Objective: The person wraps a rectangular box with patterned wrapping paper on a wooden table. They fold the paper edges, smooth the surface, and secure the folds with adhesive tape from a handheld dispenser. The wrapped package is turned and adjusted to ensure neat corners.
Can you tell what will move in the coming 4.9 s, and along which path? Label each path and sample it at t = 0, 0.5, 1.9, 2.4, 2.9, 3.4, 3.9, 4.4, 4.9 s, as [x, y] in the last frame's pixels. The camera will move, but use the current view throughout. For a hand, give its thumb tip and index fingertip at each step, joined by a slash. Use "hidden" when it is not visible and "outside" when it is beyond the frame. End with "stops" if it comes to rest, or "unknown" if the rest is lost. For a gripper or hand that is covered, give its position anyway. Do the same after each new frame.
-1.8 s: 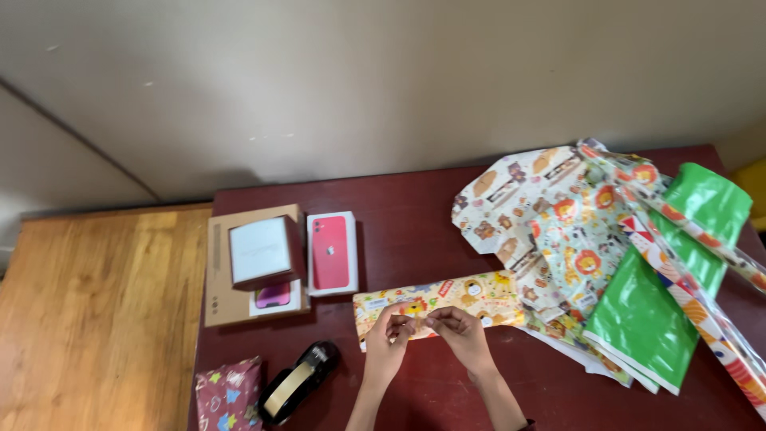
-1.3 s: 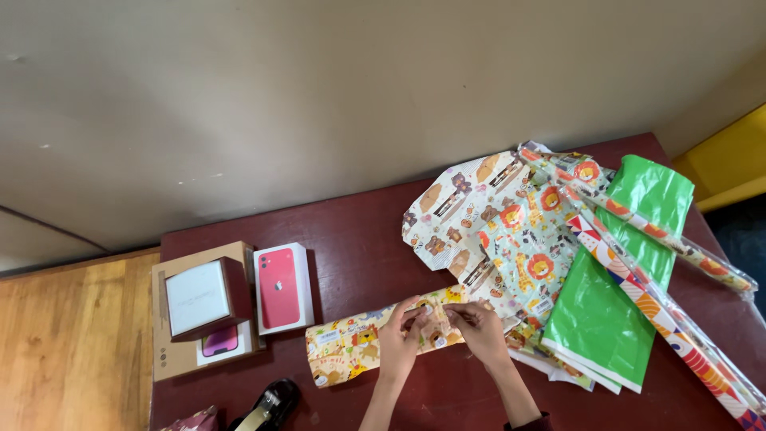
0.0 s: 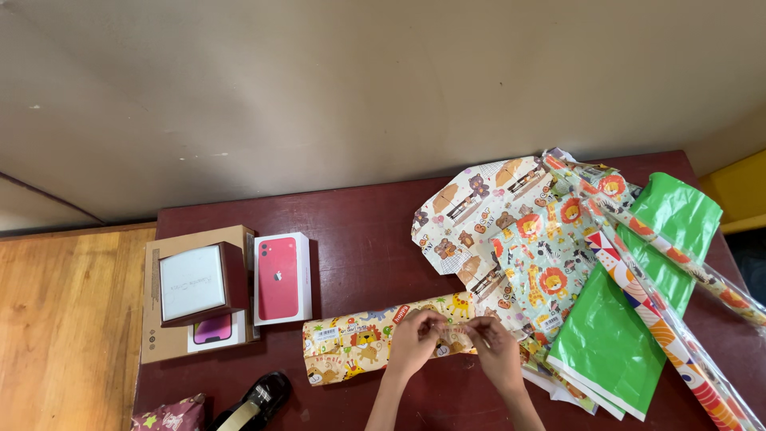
strip of clear tape: [454, 326] [458, 329] [455, 327] [451, 325] [457, 324] [451, 325] [398, 333] hidden hidden
left hand: [438, 327]/[443, 323] [444, 328]/[443, 330] [440, 327]/[425, 310] [440, 325]/[423, 313] [432, 326]/[417, 317] [435, 325]/[418, 319] [374, 334]/[369, 324] [286, 381]/[284, 373] [231, 411]/[235, 408]
right hand: [468, 330]/[468, 325] [472, 331]/[474, 330] [466, 324]/[470, 321] [465, 323]/[469, 321] [478, 321]/[487, 297] [467, 323]/[488, 301] [410, 326]/[416, 298] [382, 341]/[384, 305] [339, 349]/[333, 333]

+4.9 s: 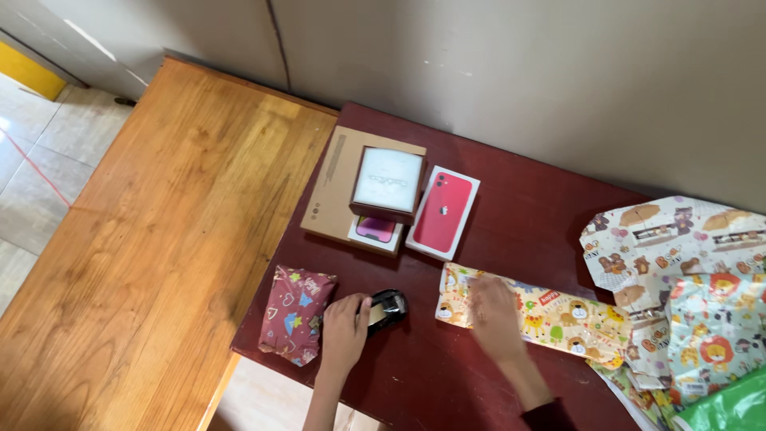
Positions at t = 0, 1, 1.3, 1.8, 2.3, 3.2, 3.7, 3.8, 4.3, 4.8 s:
left hand: [367, 301]/[366, 301] [374, 302]/[368, 305] [375, 302]/[368, 304] [376, 316]/[365, 299] [376, 309]/[363, 298] stops
right hand: [473, 297]/[472, 280] [390, 310]/[397, 308] [392, 309]/[402, 306] [406, 295]/[411, 296] [424, 286]/[421, 290] [427, 289]/[425, 287] [427, 280]/[429, 262] [430, 283]/[434, 272] [412, 298]/[409, 298] [412, 294]/[410, 299]

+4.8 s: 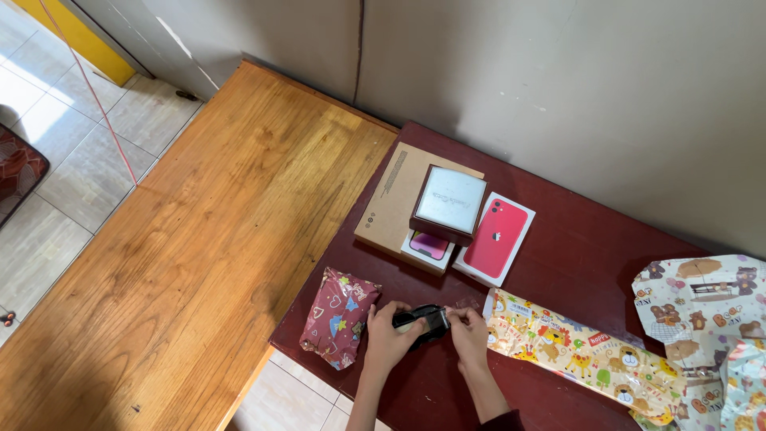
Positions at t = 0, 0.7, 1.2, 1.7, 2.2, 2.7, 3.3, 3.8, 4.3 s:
strip of clear tape: [444, 315] [469, 317] [504, 337] [512, 324] [532, 311] [510, 313] [504, 313] [517, 316] [532, 329]
left hand: [422, 321]/[408, 311] [421, 321]/[410, 298] [512, 331]/[509, 320] [516, 317]/[519, 312] [520, 304]/[523, 297] [500, 306]/[486, 267] [494, 308]/[471, 268] [493, 303]/[475, 268] [524, 324]/[521, 310]
right hand: [450, 311]/[447, 316] [470, 320]/[468, 308] [497, 351]/[499, 332] [503, 350]/[515, 325] [540, 324]/[539, 321] [511, 326]/[531, 319] [515, 345]/[521, 317] [550, 336]/[549, 318] [540, 338]/[539, 330]

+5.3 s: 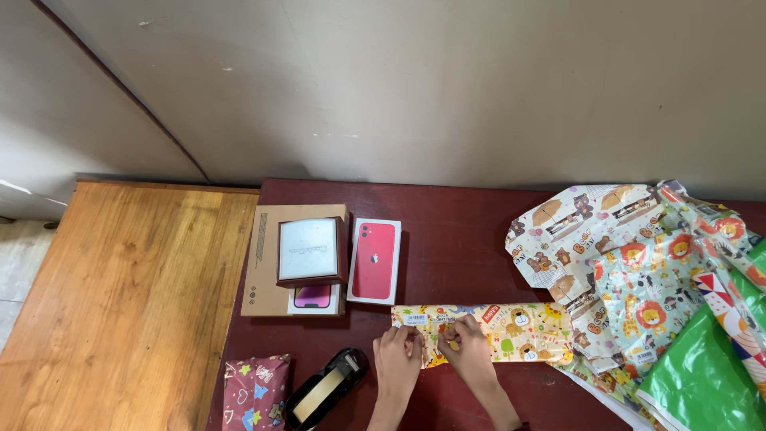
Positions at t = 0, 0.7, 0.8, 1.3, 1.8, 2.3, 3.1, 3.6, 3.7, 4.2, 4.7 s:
box wrapped in yellow animal-print paper: [481, 334] [481, 335] [482, 335] [478, 333] [476, 332] [473, 330] [465, 334] [473, 342] [476, 349] stops
left hand: [419, 337]/[417, 337] [414, 334]/[388, 318] [414, 335]/[401, 325] [423, 334]/[423, 337] [423, 333]/[419, 329] [459, 347]/[440, 321] [455, 349]/[418, 320] [407, 341]/[402, 339] [411, 351]/[401, 346] stops
right hand: [440, 338]/[450, 338] [454, 331]/[458, 327] [455, 331]/[459, 323] [433, 359]/[436, 330] [456, 353]/[461, 320] [508, 340]/[529, 311] [533, 346]/[539, 338] [543, 353]/[542, 341] [549, 354]/[547, 340] stops

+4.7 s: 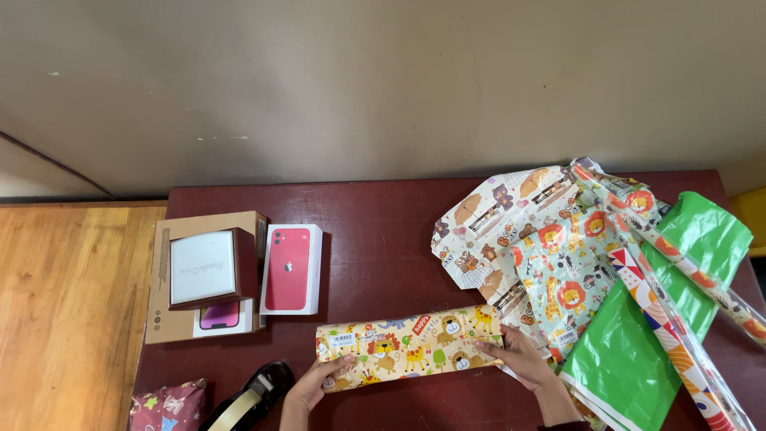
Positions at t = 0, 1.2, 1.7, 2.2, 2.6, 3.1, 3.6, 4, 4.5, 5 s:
box wrapped in yellow animal-print paper: [409, 347] [409, 306] [409, 311] [405, 311] [392, 311] [411, 309] [416, 296] [416, 296] [414, 293] [413, 329]
left hand: [348, 356]/[343, 354] [418, 311]/[370, 299] [417, 317]/[371, 305] [413, 321]/[369, 312] [400, 320]/[357, 304] [437, 393]/[381, 321] [421, 359]/[389, 329] [412, 358]/[391, 329] [405, 352]/[387, 329] [448, 410]/[440, 370]
right hand: [480, 345]/[478, 330] [453, 392]/[447, 371] [444, 401]/[435, 376] [442, 393]/[434, 378] [450, 392]/[463, 377] [438, 367]/[450, 323] [424, 361]/[455, 313] [427, 358]/[454, 315] [435, 360]/[451, 318] [503, 348]/[471, 314]

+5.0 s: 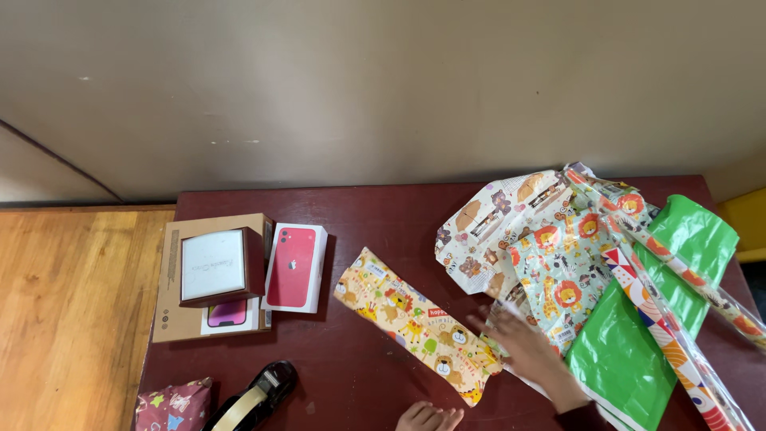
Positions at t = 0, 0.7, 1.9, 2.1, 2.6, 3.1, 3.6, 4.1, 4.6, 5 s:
box wrapped in yellow animal-print paper: [418, 327] [413, 339] [419, 342] [417, 343] [416, 337] [410, 360] [397, 332] [399, 329] [398, 317] [395, 317]
left hand: [452, 406]/[444, 367] [399, 352]/[371, 324] [376, 380]/[361, 346] [373, 375]/[362, 358] [365, 354]/[346, 336] [368, 346]/[364, 341] [385, 345]/[351, 317] [370, 334]/[367, 306] [381, 321]/[377, 298] [385, 319]/[380, 285]
right hand: [506, 346]/[474, 312] [427, 353]/[431, 309] [436, 334]/[455, 303] [435, 338]/[444, 305] [430, 340]/[452, 310] [404, 338]/[421, 318] [418, 340]/[429, 300] [404, 331]/[417, 289] [418, 314]/[422, 280] [413, 323]/[422, 269]

